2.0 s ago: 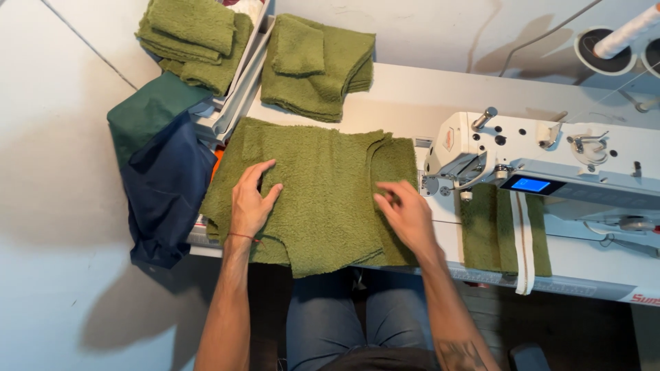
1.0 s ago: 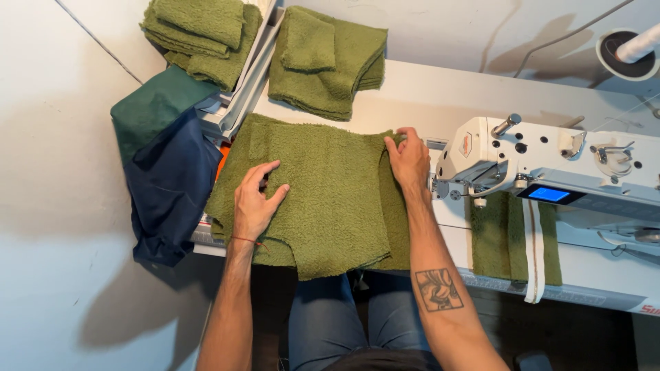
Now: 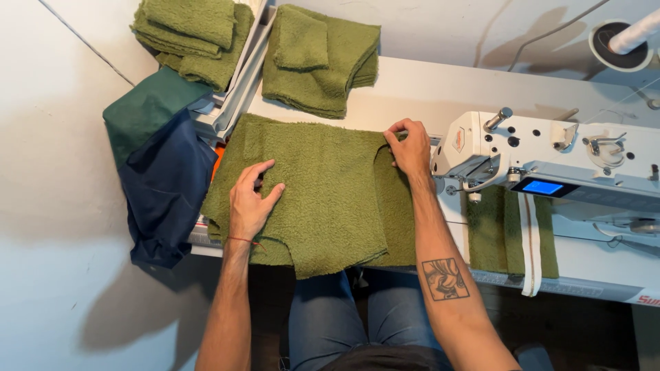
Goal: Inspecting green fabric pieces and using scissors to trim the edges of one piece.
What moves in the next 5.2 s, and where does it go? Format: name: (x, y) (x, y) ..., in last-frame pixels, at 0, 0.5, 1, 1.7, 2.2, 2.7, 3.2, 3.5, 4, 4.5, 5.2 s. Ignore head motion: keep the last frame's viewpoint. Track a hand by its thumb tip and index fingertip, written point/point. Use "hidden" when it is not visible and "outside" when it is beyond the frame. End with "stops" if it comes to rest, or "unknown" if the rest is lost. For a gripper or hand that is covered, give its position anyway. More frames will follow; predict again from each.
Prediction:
green fleece piece with curved cutouts: (326, 196) (325, 197) (323, 195) (323, 195) (324, 189) (357, 169) (387, 164) (347, 214) (321, 204) stops
left hand: (283, 187)/(272, 162) (282, 189)/(269, 162) (281, 206)/(268, 176) (276, 216)/(256, 183) (303, 210)/(288, 173) (303, 144)/(306, 125) (302, 154)/(300, 127) (269, 184)/(268, 158) (264, 165)/(264, 157) (267, 163)/(259, 157) (266, 151)/(253, 134)
right hand: (385, 133)/(392, 133) (384, 137)/(396, 124) (363, 195)/(388, 171) (347, 225)/(355, 198) (304, 217)/(311, 189) (379, 172)/(375, 158) (461, 154)/(459, 134) (430, 172)/(422, 152) (354, 151)/(356, 151) (364, 182)/(363, 146) (380, 182)/(388, 157)

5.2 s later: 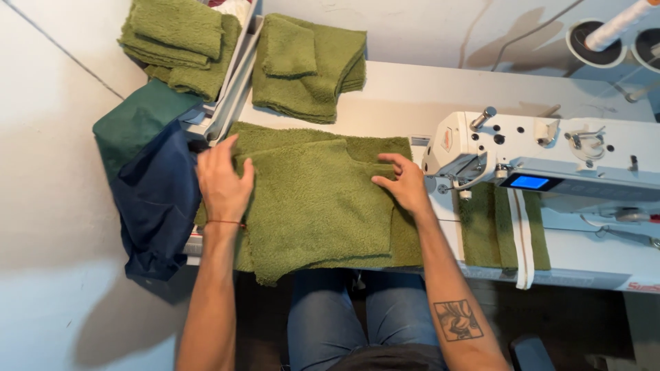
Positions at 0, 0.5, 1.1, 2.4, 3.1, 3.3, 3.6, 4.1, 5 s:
green fleece piece with curved cutouts: (318, 208) (328, 204) (315, 218) (322, 234) (333, 221) (334, 221) (336, 222) (334, 224) (342, 217)
left hand: (256, 158)/(242, 141) (333, 146)/(326, 140) (354, 185)/(345, 171) (350, 149)/(336, 135) (247, 178)/(243, 174) (248, 178)/(241, 179) (243, 175)/(236, 179) (248, 183)/(236, 187) (401, 198)/(387, 163)
right hand: (371, 183)/(377, 158) (377, 184)/(382, 182) (354, 195)/(364, 162) (390, 243)/(390, 238) (396, 249)/(400, 244) (398, 246)/(400, 244) (400, 246)/(402, 245) (398, 248)/(401, 247) (570, 255)/(561, 256)

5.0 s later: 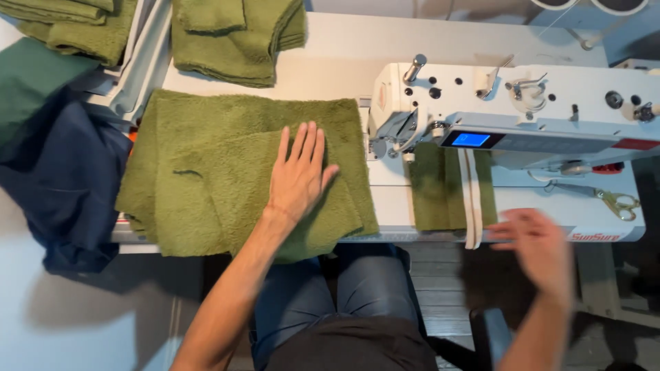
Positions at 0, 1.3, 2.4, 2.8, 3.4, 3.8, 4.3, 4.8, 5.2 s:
green fleece piece with curved cutouts: (276, 196) (281, 192) (279, 180) stops
gold-handled scissors: (602, 196) (588, 209) (386, 275) (383, 268) (381, 257) (384, 255) (383, 243) (380, 240) (382, 236)
left hand: (339, 171)/(321, 135) (316, 263)/(324, 248) (354, 236)/(349, 222) (348, 220)/(346, 214) (351, 208)/(347, 177) (352, 210)/(345, 174) (354, 213)/(345, 174) stops
right hand: (511, 217)/(504, 218) (601, 232)/(610, 210) (420, 290)/(384, 304) (412, 282)/(377, 299) (408, 269)/(375, 288) (410, 269)/(377, 288) (406, 257)/(373, 274) (402, 256)/(373, 272) (406, 249)/(376, 268)

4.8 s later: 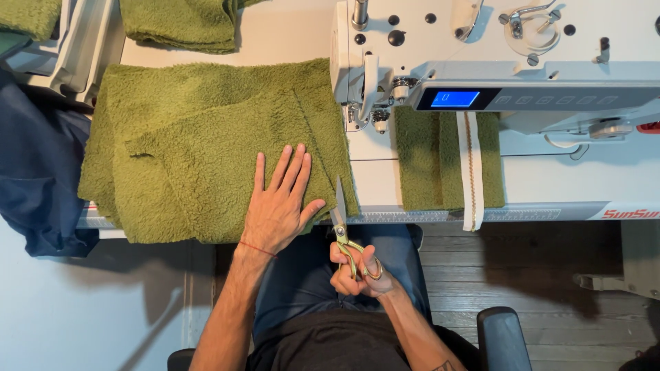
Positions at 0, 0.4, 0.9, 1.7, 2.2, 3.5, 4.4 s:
gold-handled scissors: (342, 234) (342, 229) (341, 233) (336, 219) (332, 214) (321, 175) (315, 157)
left hand: (324, 202)/(306, 154) (324, 203)/(303, 154) (324, 204)/(300, 152) (320, 202)/(299, 153) (318, 203)/(298, 152) (314, 196)/(294, 147) (315, 181)/(281, 117)
right hand: (376, 248)/(347, 263) (379, 240)/(349, 260) (377, 245)/(350, 264) (378, 228)/(345, 251) (367, 222)/(340, 245) (357, 179)/(331, 205) (353, 159)/(325, 189)

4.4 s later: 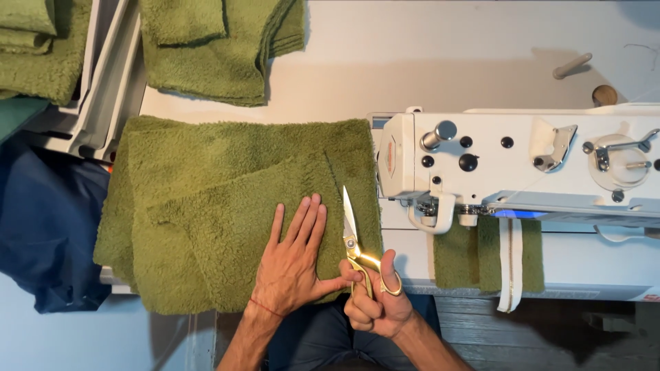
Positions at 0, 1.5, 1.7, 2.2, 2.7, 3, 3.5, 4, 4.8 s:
green fleece piece with curved cutouts: (258, 227) (258, 227) (258, 227) (258, 227) (258, 227) (258, 227) (258, 227) (258, 227) (279, 234)
gold-handled scissors: (352, 245) (339, 195) (336, 186) (357, 213) (532, 338) outside outside (651, 241) (645, 262)
left hand: (353, 278)/(318, 204) (351, 272)/(318, 197) (351, 274)/(319, 196) (352, 276)/(316, 196) (350, 250)/(327, 184) (362, 278)/(339, 208) (341, 262)/(317, 199) (308, 282)/(285, 230) (310, 186)/(300, 157)
right hand: (393, 253)/(361, 282) (372, 200)/(347, 226) (370, 190)/(344, 216) (383, 221)/(363, 244) outside/(520, 362) (647, 331)/(644, 329) (658, 293)/outside (637, 262)/outside (362, 311)/(371, 270)

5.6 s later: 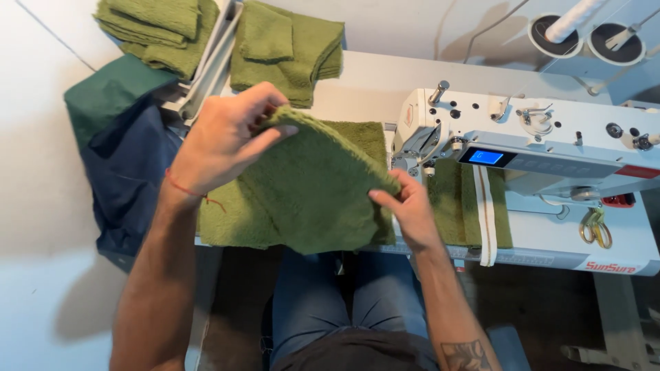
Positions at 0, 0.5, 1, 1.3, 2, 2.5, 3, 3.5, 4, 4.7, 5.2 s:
green fleece piece with curved cutouts: (315, 185) (290, 161) (333, 154) (314, 172) (305, 165) (305, 158) stops
left hand: (292, 133)/(281, 113) (216, 179)/(198, 165) (286, 206)/(278, 187) (280, 210)/(260, 194) (275, 216)/(260, 198) (273, 215)/(259, 198) (273, 216)/(258, 199) (272, 216)/(259, 199) (258, 215)/(257, 201) (269, 217)/(261, 200) (266, 212)/(257, 198)
right hand: (372, 195)/(374, 183) (349, 105)/(347, 96) (297, 100)/(293, 78) (272, 134)/(261, 121) (267, 127)/(258, 105) (302, 190)/(296, 173) (305, 202)/(300, 185) (306, 205)/(300, 187) (298, 213)/(291, 199) stops

